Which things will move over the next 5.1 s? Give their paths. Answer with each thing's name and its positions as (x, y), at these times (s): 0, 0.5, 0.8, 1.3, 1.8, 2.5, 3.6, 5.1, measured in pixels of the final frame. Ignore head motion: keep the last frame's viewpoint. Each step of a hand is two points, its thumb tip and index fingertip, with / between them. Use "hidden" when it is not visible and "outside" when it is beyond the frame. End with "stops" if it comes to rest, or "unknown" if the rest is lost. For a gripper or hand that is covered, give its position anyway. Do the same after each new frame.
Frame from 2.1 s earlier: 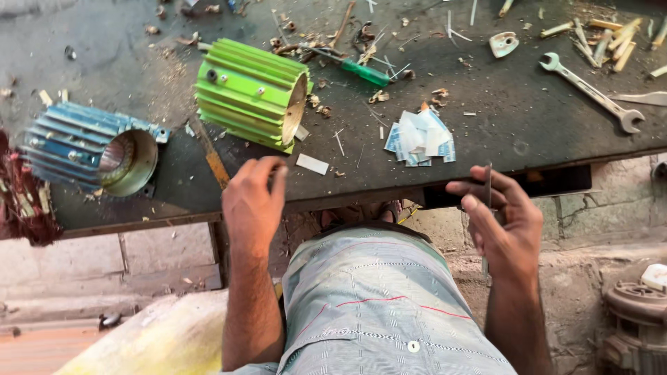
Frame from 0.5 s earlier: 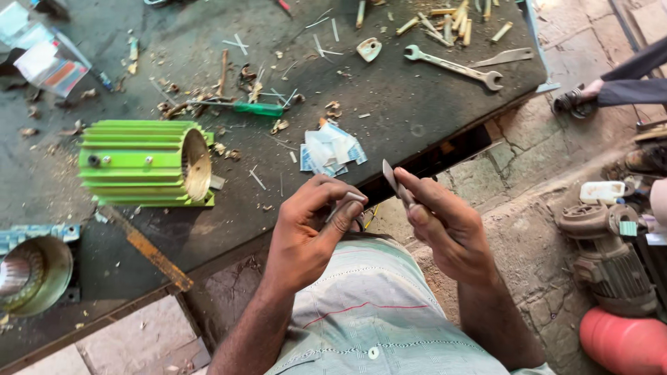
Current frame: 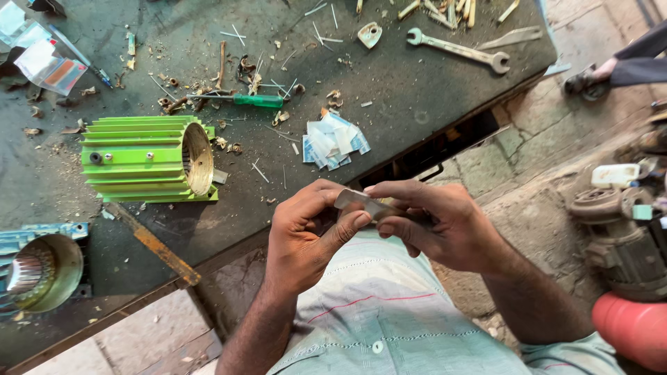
flat steel strip: (380, 210) (384, 217) (384, 216) (384, 222) (398, 240) (395, 234) (444, 212) (432, 229)
small white insulation paper piece: (357, 194) (359, 201) (363, 200) (367, 204) hidden hidden (400, 231) (387, 241)
left hand: (365, 219)/(361, 206) (360, 219)/(360, 209) (360, 220)/(360, 210) (359, 216)/(362, 212) (363, 224)/(362, 227) (379, 239)/(387, 229) (379, 226)/(380, 215) (359, 223)/(359, 221)
right hand: (385, 228)/(372, 189) (388, 238)/(371, 196) (388, 236)/(372, 196) (399, 250)/(365, 188) (405, 286)/(373, 201) (416, 253)/(394, 211) (414, 227)/(399, 224) (406, 241)/(397, 234)

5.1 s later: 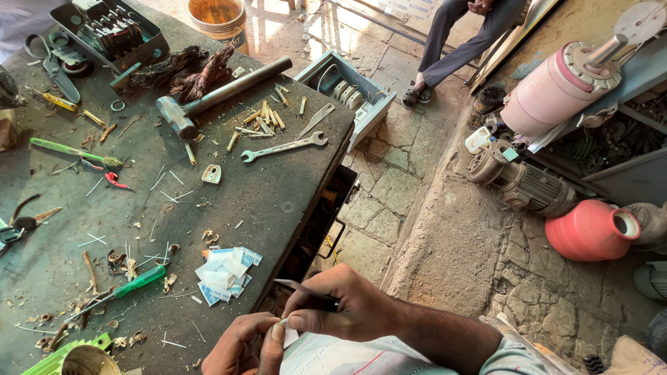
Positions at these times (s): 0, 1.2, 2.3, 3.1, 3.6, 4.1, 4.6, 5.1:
flat steel strip: (316, 297) (304, 252) (278, 317) (294, 316) (317, 304) (314, 285) (301, 320) (323, 328)
small white insulation paper piece: (289, 332) hidden (295, 348) (253, 350) (267, 338) (264, 315) (261, 327) (217, 373)
left hand: (276, 324)/(276, 322) (282, 316)/(277, 315) (275, 341)/(278, 338) (268, 336)/(236, 310) (286, 338)/(273, 326) (278, 331)/(286, 326) (272, 340)/(281, 340) (258, 353)/(258, 342)
right hand: (296, 326)/(293, 320) (314, 267)/(300, 261) (290, 323)/(292, 334) (285, 344)/(286, 335) (290, 340)/(293, 331) (297, 316)/(284, 310) (286, 338)/(256, 301) (293, 322)/(269, 328)

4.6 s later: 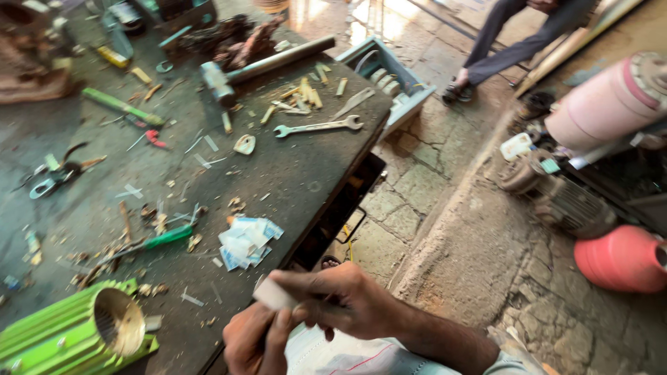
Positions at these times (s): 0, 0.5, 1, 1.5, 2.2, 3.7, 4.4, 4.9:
flat steel strip: (315, 296) (335, 308) (299, 283) (295, 260) (284, 291) (285, 294) (304, 305) (334, 232)
small white insulation paper piece: (275, 297) (228, 334) (278, 296) hidden hidden hidden hidden (262, 300)
left hand: (284, 311)/(292, 312) (267, 322)/(268, 312) (261, 291)/(272, 292) (245, 284)/(256, 278) (262, 310)/(261, 297) (261, 308)/(262, 295) (269, 319)/(272, 307) (259, 301)/(262, 284)
right hand: (299, 311)/(274, 270) (307, 297)/(283, 299) (295, 299)/(284, 269) (309, 275)/(292, 245) (292, 302)/(264, 278) (293, 310)/(262, 282) (324, 336)/(269, 289) (323, 240)/(304, 238)

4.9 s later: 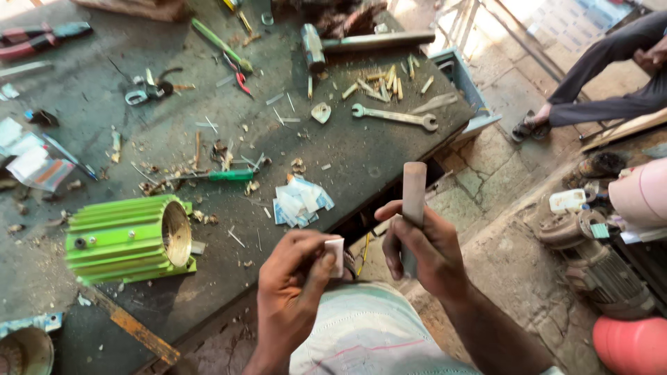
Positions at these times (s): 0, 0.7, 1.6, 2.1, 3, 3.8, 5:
flat steel strip: (412, 217) (421, 237) (439, 263) (387, 255) (420, 276) (391, 283) (397, 259)
small white insulation paper piece: (333, 256) (360, 267) (379, 302) (372, 283) (343, 290) hidden (346, 264)
left hand: (331, 256)/(337, 242) (354, 269)/(352, 256) (364, 286)/(364, 281) (361, 276)/(353, 267) (333, 270)/(336, 265) (351, 277)/(346, 236) (353, 278)/(350, 284)
right hand: (399, 221)/(379, 214) (375, 268)/(370, 259) (397, 288)/(392, 283) (403, 263)/(388, 263) (433, 276)/(416, 289) (359, 293)/(376, 289) (375, 281)/(362, 264)

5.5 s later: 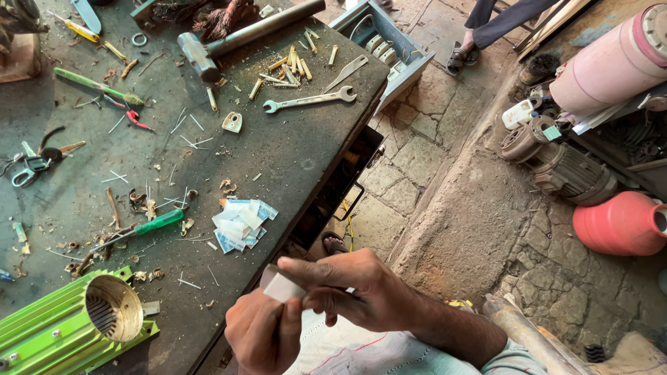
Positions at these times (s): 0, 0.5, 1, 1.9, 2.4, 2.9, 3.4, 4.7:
flat steel strip: (313, 288) (304, 312) (312, 305) (304, 239) (301, 217) (262, 193) (271, 153) (271, 153)
small white insulation paper piece: (283, 290) (279, 320) (278, 308) (284, 297) hidden hidden hidden (202, 331)
left hand: (294, 293)/(293, 303) (297, 335)/(301, 326) (293, 315)/(294, 311) (294, 313)/(290, 321) (265, 312)/(265, 310) (224, 348)/(226, 345) (226, 341)/(228, 338) (205, 333)/(211, 324)
right hand: (309, 306)/(283, 259) (308, 320)/(270, 306) (308, 330)/(283, 280) (301, 292)/(280, 245) (273, 249)/(258, 219) (247, 222)/(230, 194) (227, 208)/(206, 190) (196, 348)/(186, 341)

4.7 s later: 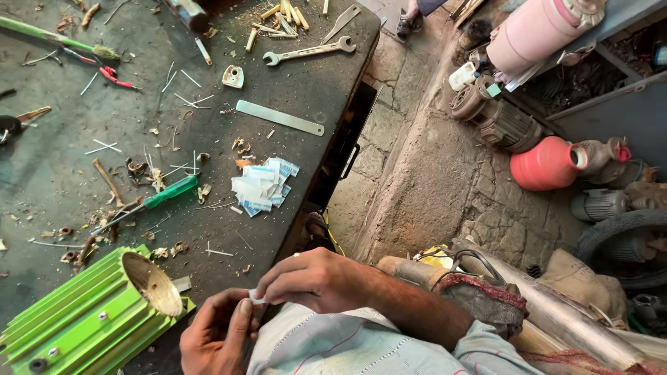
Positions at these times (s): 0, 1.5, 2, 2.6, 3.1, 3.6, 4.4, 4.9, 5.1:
small white insulation paper piece: (256, 297) (245, 353) (255, 354) (253, 316) (197, 328) (129, 353) (140, 340) hidden hidden
green finned motor housing: (92, 318) (92, 318) (92, 318) (92, 318) outside outside outside (64, 374) (66, 372)
left hand: (245, 305)/(247, 295) (247, 358)/(240, 341) (245, 357)/(243, 352) outside outside outside outside outside outside
right hand: (274, 308)/(266, 301) (255, 362)/(247, 349) outside/(241, 354) (262, 325)/(249, 310) (206, 337)/(186, 322) (107, 374)/(94, 358) (112, 354)/(111, 344) (113, 350)/(116, 337) (113, 351)/(115, 338)

